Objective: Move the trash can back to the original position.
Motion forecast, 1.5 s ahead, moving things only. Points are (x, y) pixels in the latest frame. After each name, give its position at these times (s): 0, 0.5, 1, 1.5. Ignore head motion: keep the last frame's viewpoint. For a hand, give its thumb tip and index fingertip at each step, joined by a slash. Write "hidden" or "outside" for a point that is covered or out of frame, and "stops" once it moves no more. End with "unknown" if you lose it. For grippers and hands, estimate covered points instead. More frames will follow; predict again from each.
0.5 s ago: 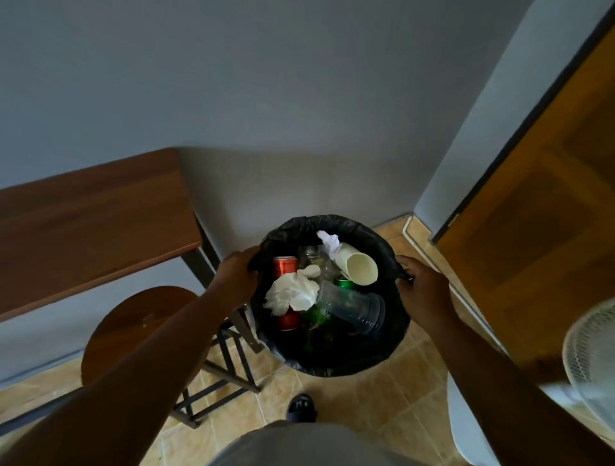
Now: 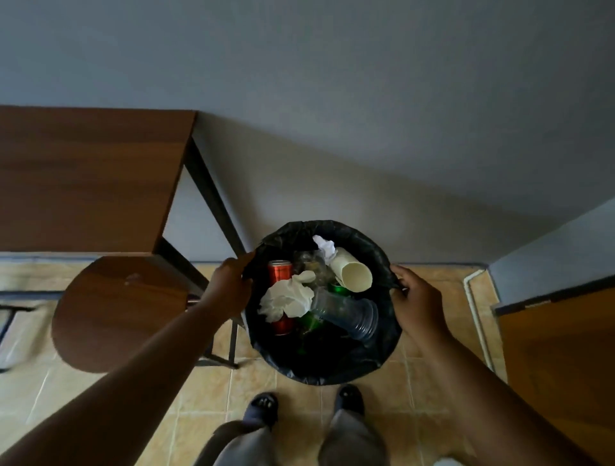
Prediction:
round trash can with black liner, filled with rubbish: (323, 302) (306, 301) (300, 309) (294, 310)
left hand: (245, 277)/(257, 252) (260, 304)/(262, 287) (269, 316)/(268, 301) (263, 316)/(263, 300)
right hand: (394, 290)/(391, 269) (344, 285)/(340, 271) (330, 296)/(325, 284) (322, 299)/(320, 285)

